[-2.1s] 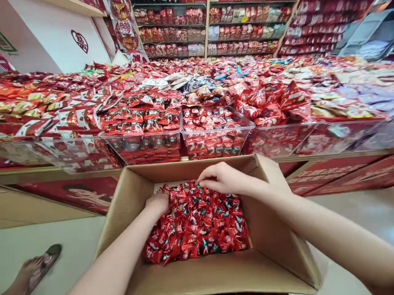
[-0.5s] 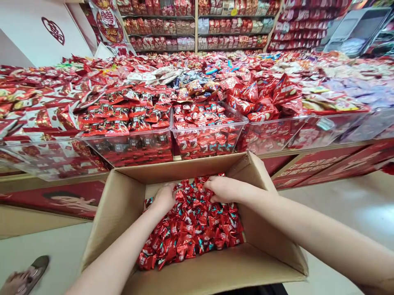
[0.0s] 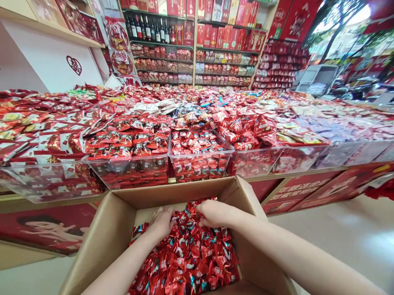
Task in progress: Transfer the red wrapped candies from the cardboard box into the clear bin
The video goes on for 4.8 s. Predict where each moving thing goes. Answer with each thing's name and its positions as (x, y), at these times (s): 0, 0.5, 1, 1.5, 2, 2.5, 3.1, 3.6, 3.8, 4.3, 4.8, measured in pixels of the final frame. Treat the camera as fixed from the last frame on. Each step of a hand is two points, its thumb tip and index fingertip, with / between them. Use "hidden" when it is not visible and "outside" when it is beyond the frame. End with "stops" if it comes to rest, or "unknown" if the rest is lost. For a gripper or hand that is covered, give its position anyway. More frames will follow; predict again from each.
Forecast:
red wrapped candy: hidden (192, 198) (185, 205) (202, 165) hidden hidden hidden hidden hidden hidden hidden
left hand: (178, 218)/(177, 216) (190, 201)/(189, 212) (190, 204)/(184, 220) (186, 200)/(187, 216) (191, 210)/(190, 224) (192, 215)/(189, 226) (174, 242)/(174, 236) (179, 235)/(177, 229) (185, 224)/(183, 224) (185, 194)/(184, 197) (186, 194)/(185, 193)
right hand: (200, 226)/(198, 217) (193, 188)/(197, 200) (193, 199)/(189, 193) (204, 172)/(199, 160) (197, 152)/(198, 153) (197, 153)/(201, 157) (200, 137)/(207, 147) (192, 214)/(196, 216) (192, 225)/(198, 225) (185, 209)/(189, 205) (195, 187)/(189, 194)

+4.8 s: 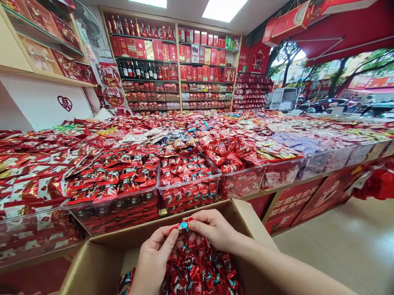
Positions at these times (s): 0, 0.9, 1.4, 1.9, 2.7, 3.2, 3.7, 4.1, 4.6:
red wrapped candy: hidden hidden hidden hidden (187, 235) (185, 232) (183, 233) (204, 179) hidden
left hand: (180, 231)/(180, 229) (189, 239)/(190, 240) (190, 244)/(193, 247) unknown
right hand: (189, 222)/(184, 230) (195, 181)/(193, 182) (195, 186)/(194, 183) (197, 294)/(198, 291) (190, 234)/(186, 233) (193, 241)/(189, 231) (195, 244)/(193, 232) (209, 180)/(203, 179) (206, 177)/(201, 177)

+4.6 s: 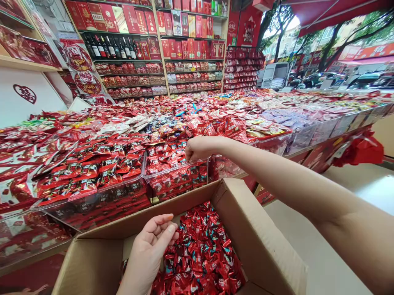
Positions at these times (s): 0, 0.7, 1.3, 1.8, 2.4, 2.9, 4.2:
red wrapped candy: hidden hidden hidden hidden (165, 222) (161, 221) (171, 230)
left hand: (176, 224)/(172, 216) (180, 227)/(180, 224) (175, 272)/(179, 245) (175, 255)/(174, 254) (168, 225)/(168, 215) (165, 224)/(161, 206) (174, 232)/(170, 224)
right hand: (193, 162)/(188, 163) (192, 166)/(189, 166) (170, 238)/(168, 238) unknown

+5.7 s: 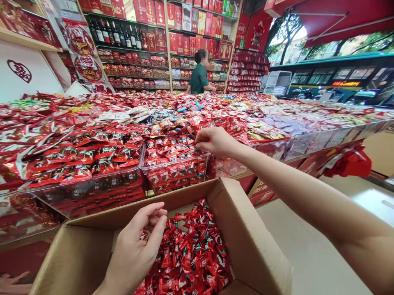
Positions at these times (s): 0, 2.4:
left hand: (164, 220)/(163, 206) outside/(163, 286)
right hand: (199, 147)/(197, 147) (191, 273)/(185, 272)

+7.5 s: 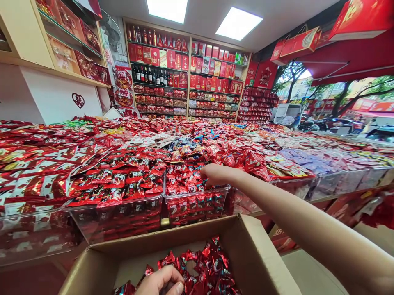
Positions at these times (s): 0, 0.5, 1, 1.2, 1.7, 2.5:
right hand: (208, 186)/(203, 182) (209, 178)/(203, 178) outside outside outside (179, 268)/(181, 264)

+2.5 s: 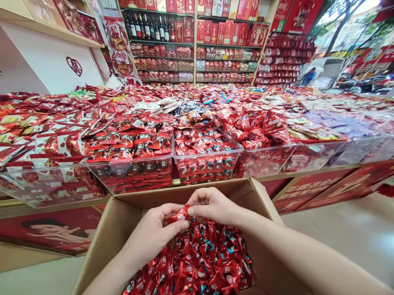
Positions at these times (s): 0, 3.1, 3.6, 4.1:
red wrapped candy: (179, 216) (174, 118) hidden hidden
right hand: (187, 213)/(189, 211) (177, 132)/(176, 132) (177, 141)/(177, 142) (181, 130)/(177, 129)

